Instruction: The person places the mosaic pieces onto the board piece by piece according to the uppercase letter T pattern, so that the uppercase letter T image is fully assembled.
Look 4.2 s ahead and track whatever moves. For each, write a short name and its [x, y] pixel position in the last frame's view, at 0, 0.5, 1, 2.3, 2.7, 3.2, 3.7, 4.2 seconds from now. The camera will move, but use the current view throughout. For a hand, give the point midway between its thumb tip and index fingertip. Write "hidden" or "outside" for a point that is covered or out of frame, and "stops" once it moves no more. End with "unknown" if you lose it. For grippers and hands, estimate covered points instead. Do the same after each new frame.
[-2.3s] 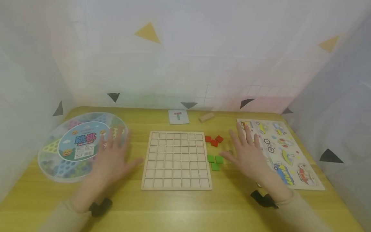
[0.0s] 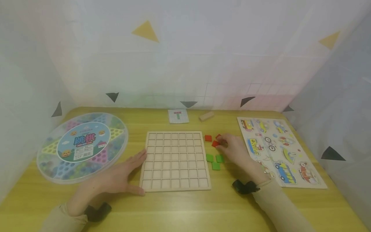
red square mosaic tile: [214, 144] [215, 143] [215, 142] [184, 134] [177, 134] [173, 138] [174, 140] [175, 142]
right hand: [220, 143] [221, 143] [221, 142] [189, 133] [182, 133] [179, 137] [179, 139] [179, 140]

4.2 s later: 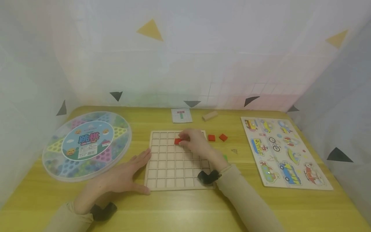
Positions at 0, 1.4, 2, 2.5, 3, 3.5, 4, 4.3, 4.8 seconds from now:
right hand: [182, 139] [183, 140] [183, 140] [188, 134] [206, 133] [220, 131] [225, 131] [227, 132] [227, 136]

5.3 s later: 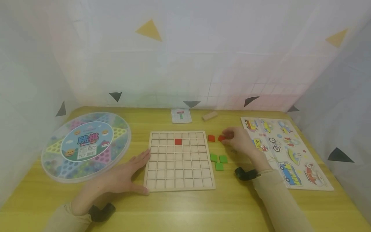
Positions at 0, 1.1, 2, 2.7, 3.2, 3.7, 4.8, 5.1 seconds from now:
red square mosaic tile: [221, 138] [221, 137] [221, 136] [218, 135] [212, 134] [207, 137] [176, 135] [171, 134]
right hand: [226, 137] [226, 138] [226, 136] [223, 135] [219, 135] [211, 138] [182, 136] [176, 135]

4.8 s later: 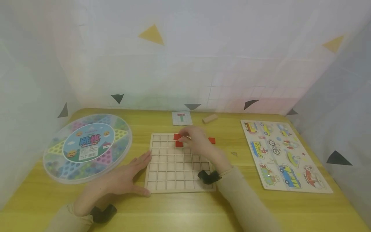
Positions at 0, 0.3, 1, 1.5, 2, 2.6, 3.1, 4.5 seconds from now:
red square mosaic tile: [177, 137] [172, 136] [169, 140] [170, 141] stops
right hand: [183, 138] [177, 137] [174, 141] [175, 141] [175, 143] stops

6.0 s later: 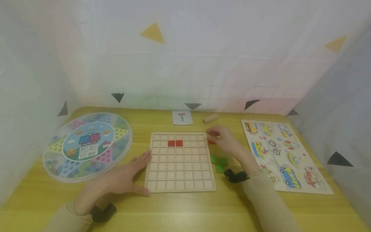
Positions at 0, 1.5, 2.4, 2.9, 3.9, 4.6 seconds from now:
right hand: [212, 134] [218, 139] [217, 143] [217, 143] [218, 140] [216, 138]

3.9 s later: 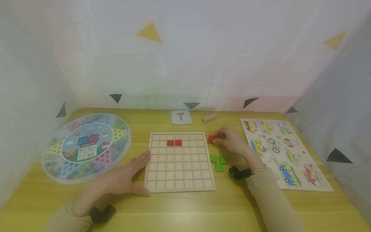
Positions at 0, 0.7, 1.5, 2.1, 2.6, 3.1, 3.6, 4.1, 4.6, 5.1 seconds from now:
red square mosaic tile: [212, 138] [209, 136] [196, 133] [192, 133] [187, 136] [186, 138] [186, 142] stops
right hand: [217, 139] [215, 137] [202, 134] [196, 134] [192, 137] [191, 139] [191, 143] stops

